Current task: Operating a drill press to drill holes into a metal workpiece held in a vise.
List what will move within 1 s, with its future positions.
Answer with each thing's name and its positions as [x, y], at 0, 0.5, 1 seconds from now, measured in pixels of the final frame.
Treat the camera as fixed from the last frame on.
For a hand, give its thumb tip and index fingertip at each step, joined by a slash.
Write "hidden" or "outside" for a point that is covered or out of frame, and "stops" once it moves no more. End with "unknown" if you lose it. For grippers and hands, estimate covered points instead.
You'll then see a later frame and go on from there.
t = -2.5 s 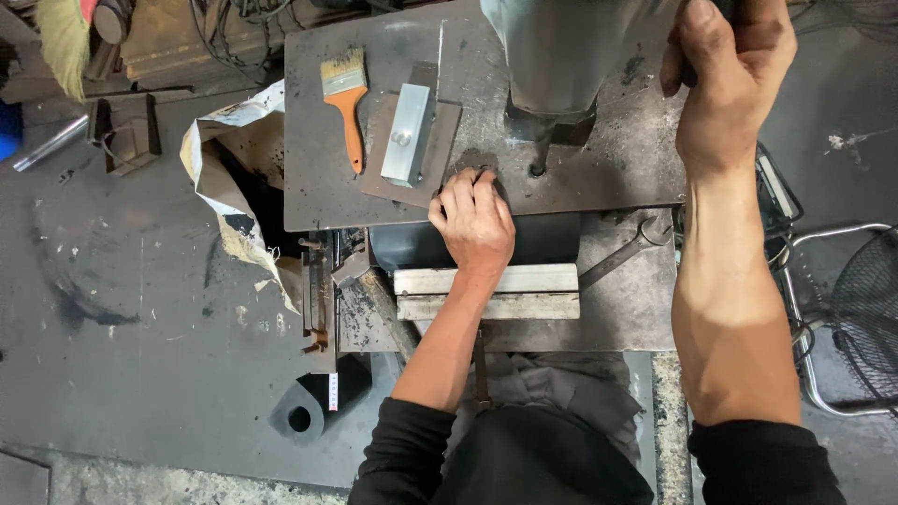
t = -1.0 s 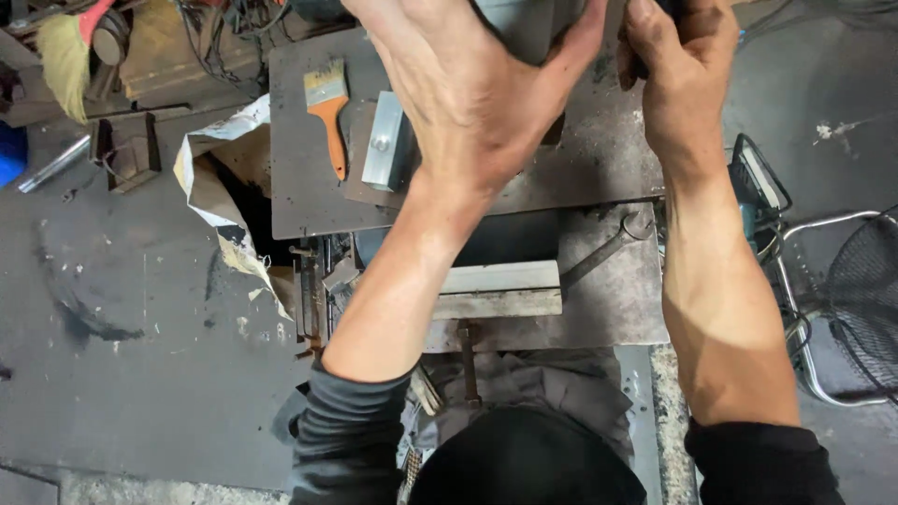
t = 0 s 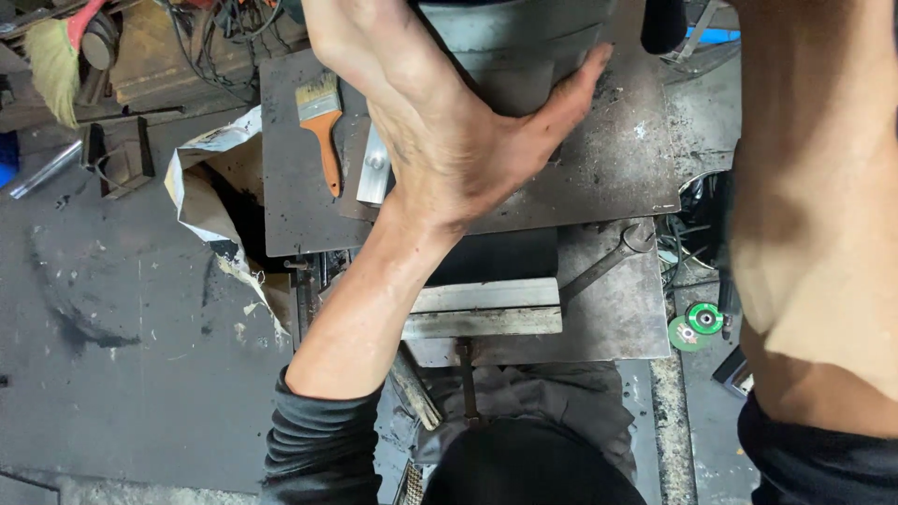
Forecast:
left hand: [542, 82]/outside [543, 83]/[369, 28] [543, 90]/outside

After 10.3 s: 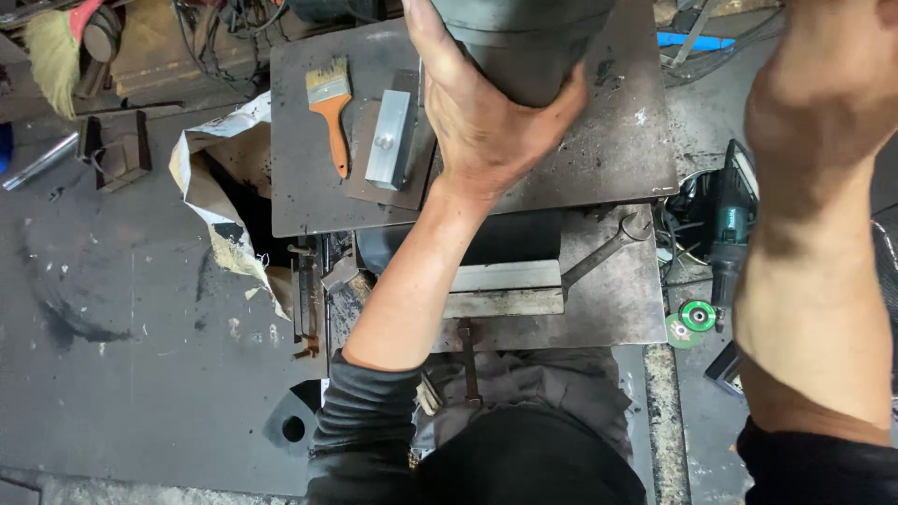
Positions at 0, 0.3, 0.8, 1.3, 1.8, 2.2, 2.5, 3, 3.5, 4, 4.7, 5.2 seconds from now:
drill press feed handle with black grips: hidden [794, 18] [708, 45] [689, 38] [685, 22] [684, 1] outside outside outside [734, 5] [684, 37] [675, 10]
left hand: [574, 62]/[415, 6] [576, 62]/[421, 31] [576, 69]/[410, 22] [578, 71]/[419, 34] [576, 72]/[411, 20] [573, 77]/[415, 27] [571, 74]/[413, 30] [571, 78]/[420, 45] [562, 84]/[419, 55] [565, 86]/[422, 58] [566, 81]/[424, 54] [570, 89]/[423, 46]

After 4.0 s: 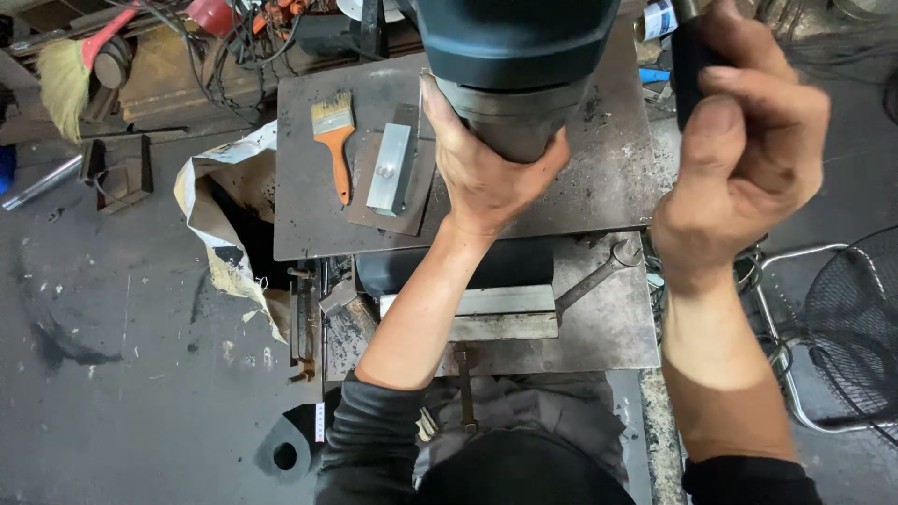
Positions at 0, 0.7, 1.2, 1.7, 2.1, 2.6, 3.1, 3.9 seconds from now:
drill press feed handle with black grips: [695, 67] [659, 87] [651, 63] [652, 59] [654, 60] [654, 60] [654, 60] [658, 42]
left hand: [556, 125]/[431, 100] [557, 121]/[433, 96] [560, 128]/[432, 89] [559, 125]/[431, 87] [520, 189]/[440, 135] [484, 283]/[462, 251] stops
right hand: [721, 100]/[724, 74] [656, 123]/[697, 63] [641, 92]/[679, 38] [634, 88]/[665, 41] [615, 137]/[638, 98] [600, 124]/[620, 88] [613, 113]/[631, 83] [680, 18]/[663, 17]

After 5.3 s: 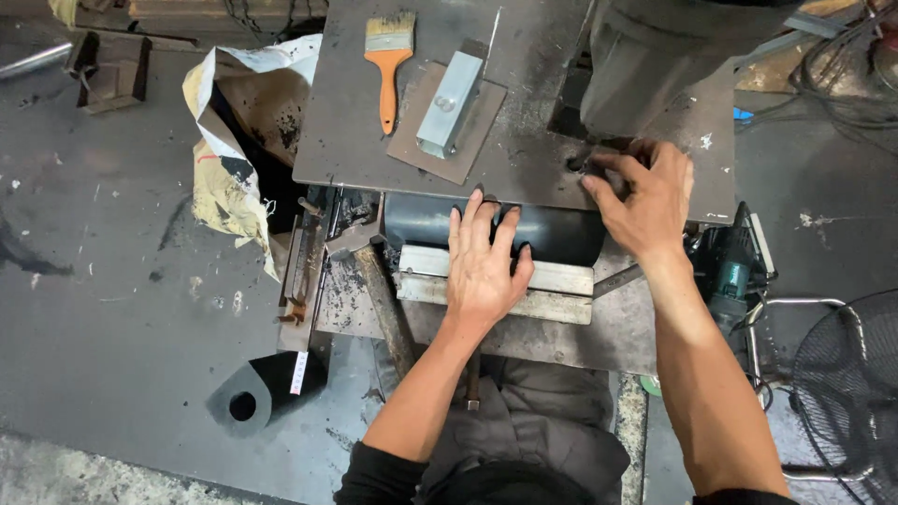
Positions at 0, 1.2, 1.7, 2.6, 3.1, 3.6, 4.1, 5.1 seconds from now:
left hand: [526, 252]/[514, 210] [527, 250]/[515, 211] [518, 253]/[509, 222] [529, 240]/[519, 206] [532, 238]/[523, 204] [531, 236]/[522, 201] [530, 236]/[520, 202] [546, 251]/[535, 214]
right hand: [589, 183]/[599, 161] [597, 240]/[609, 211] [600, 232]/[621, 208] [572, 208]/[593, 198] [566, 205]/[591, 187] [566, 202]/[592, 185] [577, 207]/[596, 175] [609, 210]/[602, 195]

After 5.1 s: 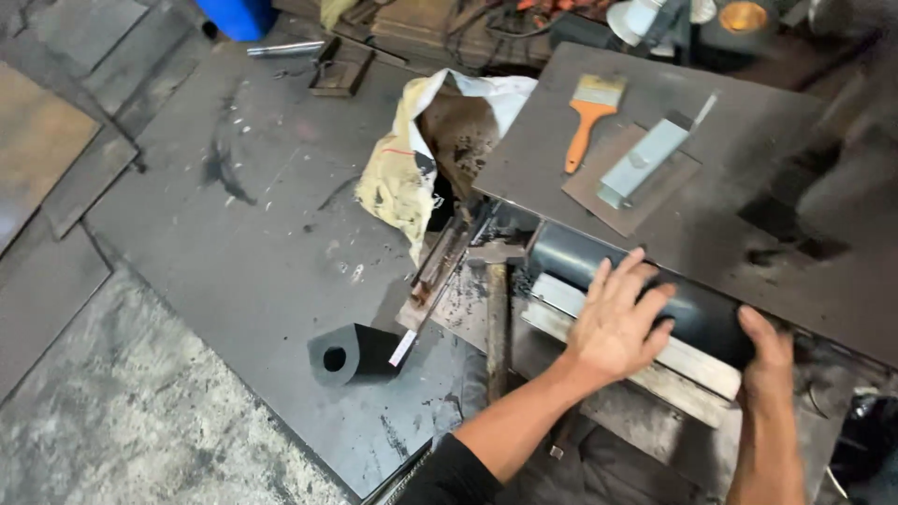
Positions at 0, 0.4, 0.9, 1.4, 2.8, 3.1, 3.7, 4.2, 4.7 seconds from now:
steel open-end wrench: hidden hidden hidden [771, 390] [731, 332] [731, 335] [721, 329] [720, 327] [722, 336]
left hand: [668, 327]/[669, 288] [673, 337]/[672, 300] [668, 330]/[673, 278] [666, 326]/[673, 276] [626, 297]/[631, 279] [638, 309]/[635, 290] [632, 299]/[619, 257] [633, 305]/[629, 278] [635, 317]/[640, 284]
right hand: [748, 316]/[742, 299] [754, 321]/[768, 280] [737, 308]/[762, 293] [731, 391]/[744, 371] [780, 357]/[748, 340] [796, 362]/[751, 346] [755, 344]/[722, 314] [748, 339]/[713, 319] [736, 344]/[737, 333]

